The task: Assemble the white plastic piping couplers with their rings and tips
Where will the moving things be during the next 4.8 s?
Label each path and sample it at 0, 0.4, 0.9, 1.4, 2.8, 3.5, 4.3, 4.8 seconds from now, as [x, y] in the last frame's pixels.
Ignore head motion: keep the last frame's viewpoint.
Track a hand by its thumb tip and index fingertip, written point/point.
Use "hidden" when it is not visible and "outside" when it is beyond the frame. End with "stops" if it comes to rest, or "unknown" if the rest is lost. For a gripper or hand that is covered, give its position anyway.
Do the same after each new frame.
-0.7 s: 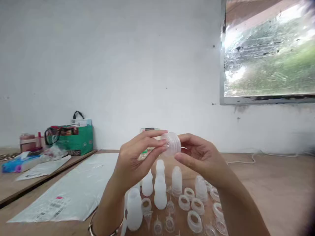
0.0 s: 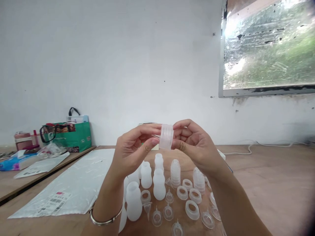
translucent white collar ring: [166, 137] [164, 137] [164, 139] [169, 134] [163, 146] [150, 152] [177, 213] [178, 209]
clear pointed tip: [157, 137] [155, 137] [155, 140] [159, 135] [161, 144] [148, 148] [178, 206] [178, 206]
translucent white collar ring: [192, 210] [192, 210] [192, 210] [192, 210] [192, 210] [193, 200] [194, 196] [175, 158]
clear pointed tip: [177, 229] [177, 229] [177, 229] [177, 229] [177, 229] [175, 229] [192, 193] [173, 156]
left hand: [158, 138]/[164, 135] [155, 140]/[157, 138] [149, 142]/[153, 140] [154, 135]/[154, 137] [160, 139]/[156, 141] [149, 140]/[144, 143] [178, 196]/[180, 201] [182, 182]/[178, 178]
right hand: [168, 144]/[174, 131] [165, 140]/[167, 123] [155, 150]/[158, 131] [160, 142]/[164, 128] [165, 153]/[164, 141] outside/[175, 223] [193, 193]/[193, 194] [177, 155]/[179, 154]

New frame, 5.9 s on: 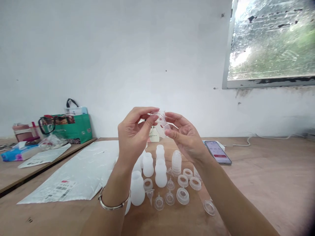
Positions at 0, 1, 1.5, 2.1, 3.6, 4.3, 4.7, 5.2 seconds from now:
translucent white collar ring: [164, 125] [167, 126] [173, 128] [172, 139] [171, 138] [166, 138] [170, 179] [182, 217]
clear pointed tip: [160, 119] [163, 123] [168, 126] [172, 137] [171, 136] [168, 137] [172, 174] [183, 212]
left hand: [157, 116]/[160, 110] [161, 122]/[157, 125] [173, 132]/[174, 117] [175, 145]/[177, 129] [178, 137]/[177, 130] [173, 141]/[170, 131] [152, 123]/[152, 119] [154, 121]/[156, 123]
right hand: [165, 130]/[166, 114] [171, 123]/[173, 120] [176, 126]/[180, 122] [174, 136]/[176, 127] [176, 134]/[176, 131] [170, 132]/[170, 131] [181, 170]/[181, 173] [192, 211]/[186, 210]

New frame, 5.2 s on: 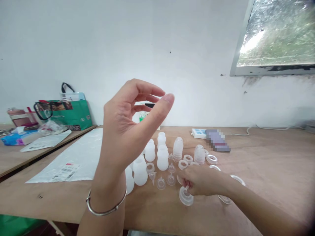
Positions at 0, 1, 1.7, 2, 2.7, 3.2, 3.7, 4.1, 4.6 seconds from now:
translucent white collar ring: [183, 165] [183, 165] [184, 159] [181, 128] [189, 116] [191, 115] [183, 124] [177, 120] [182, 127]
clear pointed tip: [171, 180] [178, 130] [170, 127] [171, 130] [179, 119] [181, 117] [180, 123] [177, 118] [183, 126]
left hand: [168, 97]/[171, 98] [182, 133]/[180, 129] [173, 133]/[171, 129] [176, 134]/[175, 132] [191, 129]/[182, 118] [192, 123]/[192, 114] [192, 132]/[189, 122] [189, 122]/[180, 115] [189, 135]/[184, 124]
right hand: [194, 190]/[188, 189] [190, 124]/[188, 127] [181, 158]/[183, 160] [188, 125]/[182, 130] [191, 119]/[190, 111] [189, 118]/[183, 114] [185, 120]/[181, 120] [183, 122]/[183, 125] [185, 126]/[184, 126]

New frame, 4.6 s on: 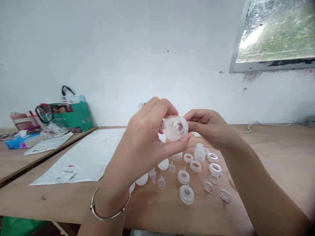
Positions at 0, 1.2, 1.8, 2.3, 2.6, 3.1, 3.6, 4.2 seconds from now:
translucent white collar ring: [176, 128] [173, 181] stops
clear pointed tip: [178, 127] [173, 178] stops
translucent white collar ring: [195, 167] [195, 167] [195, 167] [195, 167] [192, 167] [174, 120] [175, 127] [173, 135]
clear pointed tip: [172, 167] [171, 167] [173, 141] [158, 131] [156, 132] [158, 121] [167, 130] [173, 144]
left hand: [184, 135]/[178, 124] [171, 129]/[160, 113] [179, 146]/[173, 135] [163, 135]/[160, 133] [160, 135]/[156, 134] [166, 127]/[160, 123] [176, 144]/[167, 126] [186, 152]/[170, 128]
right hand: [181, 126]/[180, 126] [173, 164]/[173, 161] [180, 136]/[183, 144] [193, 161]/[194, 161] [193, 167]/[195, 172] [183, 123]/[184, 124] [183, 135]/[186, 129] [190, 139]/[178, 128]

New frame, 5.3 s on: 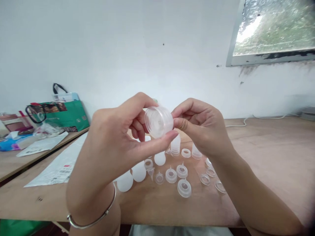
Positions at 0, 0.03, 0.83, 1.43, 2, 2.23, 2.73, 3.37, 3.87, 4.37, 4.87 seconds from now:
translucent white collar ring: [159, 121] [160, 123] [163, 123] [160, 135] [170, 165] stops
clear pointed tip: [160, 123] [161, 123] [166, 120] [165, 133] [170, 162] stops
translucent white collar ring: [186, 153] [186, 153] [186, 153] [186, 153] [186, 153] [186, 153] [186, 153] [186, 153] [186, 153] [182, 141] [170, 112]
clear pointed tip: [168, 151] [168, 151] [168, 151] [168, 151] [167, 151] [167, 151] [166, 151] [156, 118] [147, 124] [147, 119] [163, 108]
left hand: [174, 135]/[162, 116] [174, 136]/[163, 117] [177, 132]/[163, 124] [163, 140]/[149, 117] [160, 152]/[153, 120] [161, 153]/[153, 120] [162, 154]/[154, 122] [163, 125]/[164, 119] [155, 129]/[150, 132] [158, 122]/[157, 127] [165, 114]/[170, 115]
right hand: [166, 119]/[175, 120] [167, 117]/[175, 120] [170, 115]/[177, 116] [168, 130]/[169, 130] [168, 158]/[168, 154] [165, 158]/[164, 153] [167, 151]/[167, 151] [177, 120]/[169, 120] [174, 139]/[174, 136] unknown

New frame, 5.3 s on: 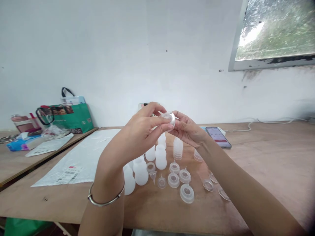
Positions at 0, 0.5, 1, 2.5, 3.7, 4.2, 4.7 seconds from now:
translucent white collar ring: [169, 121] [168, 121] [165, 122] [188, 160] [191, 167] stops
clear pointed tip: [166, 118] [165, 122] [167, 123] [188, 156] [192, 164] stops
translucent white collar ring: [151, 167] [151, 167] [151, 167] [151, 167] [149, 168] [151, 163] [165, 118]
clear pointed tip: [153, 176] [153, 176] [153, 176] [153, 176] [150, 177] [152, 172] [168, 122]
left hand: [170, 128]/[173, 129] [171, 129]/[172, 128] [171, 130]/[174, 105] [164, 135]/[166, 119] [169, 146]/[168, 125] [166, 143]/[167, 124] [148, 112]/[152, 110]
right hand: [174, 122]/[172, 117] [170, 125]/[166, 116] [171, 125]/[168, 124] [194, 153]/[190, 154] [154, 180]/[150, 178] [158, 169]/[156, 171] [165, 123]/[168, 112]

